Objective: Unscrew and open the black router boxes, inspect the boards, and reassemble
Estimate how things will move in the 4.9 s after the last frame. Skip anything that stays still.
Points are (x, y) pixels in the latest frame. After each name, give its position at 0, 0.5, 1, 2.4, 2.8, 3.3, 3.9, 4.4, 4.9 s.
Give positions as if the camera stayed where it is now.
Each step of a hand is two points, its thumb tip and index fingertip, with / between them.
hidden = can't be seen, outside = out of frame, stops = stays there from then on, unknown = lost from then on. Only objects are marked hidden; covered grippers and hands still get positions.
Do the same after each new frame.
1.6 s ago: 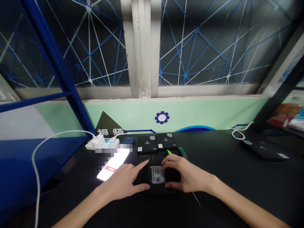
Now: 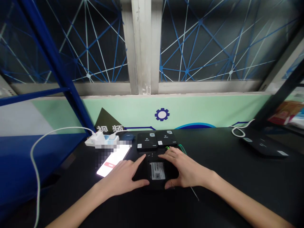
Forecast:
black router box: (158, 174) (157, 171) (156, 169) (156, 179) (154, 180) (154, 179) (155, 175) stops
left hand: (148, 181)/(145, 155) (148, 181)/(146, 156) (148, 178)/(146, 153) (148, 176)/(146, 167) (146, 182)/(147, 159) (148, 183)/(146, 161) (150, 179)/(146, 158) (148, 176)/(146, 160) (149, 176)/(146, 162)
right hand: (166, 190)/(159, 156) (166, 187)/(158, 153) (165, 169)/(160, 149) (178, 181)/(158, 174) (175, 184)/(155, 174) (176, 180)/(157, 170) (170, 162)/(161, 159) (172, 156)/(168, 156) (175, 148)/(181, 155)

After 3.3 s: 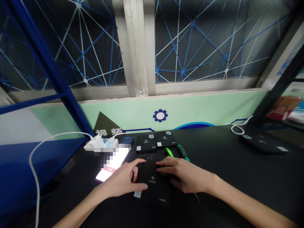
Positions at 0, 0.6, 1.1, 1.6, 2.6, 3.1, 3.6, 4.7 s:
black router box: (153, 182) (154, 177) (156, 179) (157, 178) (157, 178) (157, 175) (157, 172) (156, 176)
left hand: (147, 186)/(146, 164) (150, 182)/(145, 161) (147, 179)/(146, 163) (149, 178)/(145, 165) (149, 182)/(145, 163) (150, 184)/(146, 159) (147, 175)/(144, 154) (146, 203)/(154, 168)
right hand: (175, 181)/(156, 172) (169, 164)/(160, 161) (171, 158)/(167, 157) (174, 149)/(180, 156) (172, 159)/(180, 163) (167, 156)/(169, 157) (165, 165)/(162, 153) (174, 188)/(167, 175)

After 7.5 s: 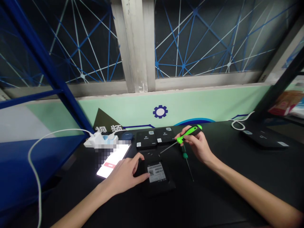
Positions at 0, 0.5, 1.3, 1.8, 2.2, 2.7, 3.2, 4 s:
lime green and black screwdriver: (181, 139) (181, 143) (181, 144) (172, 145) (171, 145) (182, 141) (182, 145) (170, 144)
left hand: (148, 174)/(143, 163) (148, 171)/(142, 165) (148, 171)/(143, 164) (148, 171)/(143, 164) (148, 171)/(142, 166) (144, 174)/(131, 182) (148, 180)/(146, 158) (149, 177)/(145, 157)
right hand: (183, 136)/(183, 134) (183, 140)/(183, 139) (183, 141)/(183, 140) (173, 144)/(174, 142) (172, 143)/(174, 141) (183, 134)/(185, 138) (182, 137)/(184, 139) (170, 145)/(171, 141)

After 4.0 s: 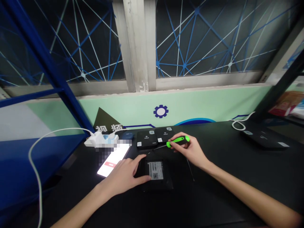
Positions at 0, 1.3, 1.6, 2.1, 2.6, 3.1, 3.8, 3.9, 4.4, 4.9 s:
black router box: (157, 174) (153, 166) (154, 166) (154, 168) (155, 168) (155, 168) (154, 168) (155, 171) (156, 169) (156, 167)
lime green and black screwdriver: (171, 144) (180, 148) (179, 149) (180, 148) (179, 150) (178, 153) (176, 147) (174, 147) (178, 144) (168, 138)
left hand: (150, 176)/(146, 156) (147, 165)/(141, 152) (147, 165)/(138, 156) (146, 165)/(142, 159) (146, 164)/(142, 161) (146, 164)/(142, 160) (146, 163)/(145, 155) (144, 163)/(146, 155) (150, 168)/(151, 153) (150, 164)/(154, 150)
right hand: (171, 144)/(172, 141) (180, 141)/(182, 142) (179, 143)/(181, 145) (181, 142)/(182, 142) (180, 144)/(181, 145) (180, 147)/(180, 147) (177, 144)/(179, 144) (177, 143)/(178, 143) (178, 140)/(181, 141) (163, 136)/(168, 136)

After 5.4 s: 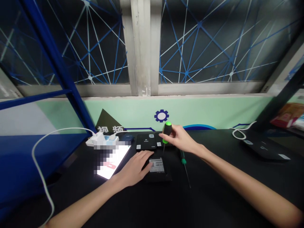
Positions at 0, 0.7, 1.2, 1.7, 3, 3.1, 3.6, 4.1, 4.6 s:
right hand: (160, 135)/(166, 136) (164, 131)/(161, 123) (165, 132)/(159, 124) (164, 131)/(157, 126) (169, 128)/(164, 124) (170, 126)/(166, 123) (169, 125)/(168, 124) stops

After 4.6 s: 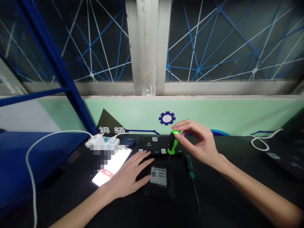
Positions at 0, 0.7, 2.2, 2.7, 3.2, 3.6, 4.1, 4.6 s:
right hand: (177, 136)/(175, 134) (178, 136)/(172, 131) (175, 138)/(173, 134) (176, 137)/(174, 133) (182, 130)/(173, 133) stops

